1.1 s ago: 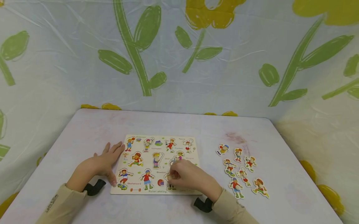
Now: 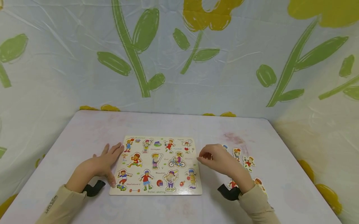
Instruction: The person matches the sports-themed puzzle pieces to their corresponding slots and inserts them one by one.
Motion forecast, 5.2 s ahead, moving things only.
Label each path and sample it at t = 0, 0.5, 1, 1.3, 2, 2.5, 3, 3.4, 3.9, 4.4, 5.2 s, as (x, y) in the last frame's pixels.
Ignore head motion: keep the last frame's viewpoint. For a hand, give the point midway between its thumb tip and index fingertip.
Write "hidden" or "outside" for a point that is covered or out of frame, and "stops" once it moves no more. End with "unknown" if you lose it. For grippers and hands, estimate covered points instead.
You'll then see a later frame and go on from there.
skateboarder puzzle piece: (228, 168) (228, 168) (228, 168) (228, 168) (228, 168) (228, 168) (223, 165) (217, 161) (203, 158) (189, 155) (164, 154)
right hand: (204, 161) (224, 157) (234, 162) (234, 166) (234, 167) (234, 167) (230, 164) (224, 161) (210, 157) (195, 155) (172, 153)

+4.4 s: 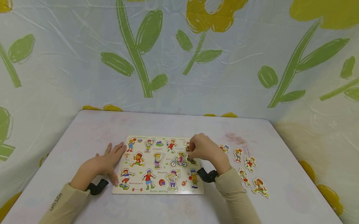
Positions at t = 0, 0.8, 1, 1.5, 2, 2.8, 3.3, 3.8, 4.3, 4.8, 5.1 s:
skateboarder puzzle piece: (191, 154) (167, 153) (159, 155) (138, 162) (125, 173) (124, 180) stops
right hand: (197, 154) (174, 153) (168, 154) (147, 161) (133, 171) (132, 177) (131, 177) (131, 177) (133, 177) (134, 173) (141, 167)

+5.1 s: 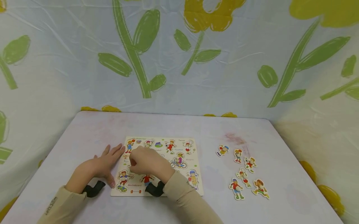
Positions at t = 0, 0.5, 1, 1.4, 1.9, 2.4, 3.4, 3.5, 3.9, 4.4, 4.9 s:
table tennis player puzzle piece: (223, 151) (223, 151) (223, 151) (223, 151) (223, 151) (223, 151) (222, 150) (221, 150) (216, 148) (206, 148) (199, 153)
right hand: (140, 169) (157, 161) (173, 156) (187, 151) (208, 142) (228, 144) (230, 151) (229, 151) (223, 149) (213, 148) (206, 153)

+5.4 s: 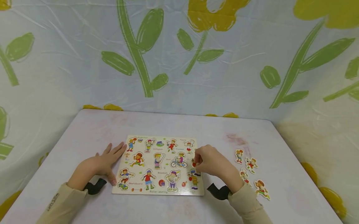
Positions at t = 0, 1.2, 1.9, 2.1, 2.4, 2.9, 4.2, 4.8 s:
table tennis player puzzle piece: (196, 166) (193, 179) stops
right hand: (204, 166) (200, 179) (199, 179) (199, 179) (199, 180) (199, 178) (240, 180) (241, 189)

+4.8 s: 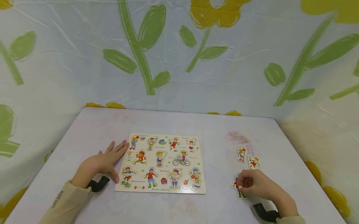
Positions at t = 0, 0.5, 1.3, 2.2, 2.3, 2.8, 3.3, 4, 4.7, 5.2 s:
roller skater puzzle piece: (238, 188) (238, 187) (235, 184) (226, 168) (222, 166) (208, 158) (193, 152) (170, 153) (152, 167) (149, 177)
right hand: (244, 188) (244, 188) (243, 185) (232, 171) (230, 169) (216, 161) (200, 155) (177, 155) (161, 167) (156, 174)

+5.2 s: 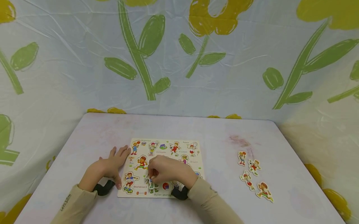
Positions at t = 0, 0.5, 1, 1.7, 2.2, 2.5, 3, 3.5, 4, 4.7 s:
right hand: (158, 179) (158, 184) (158, 185) (158, 184) (158, 184) (157, 183) (162, 179) (175, 172) (191, 169) (220, 170)

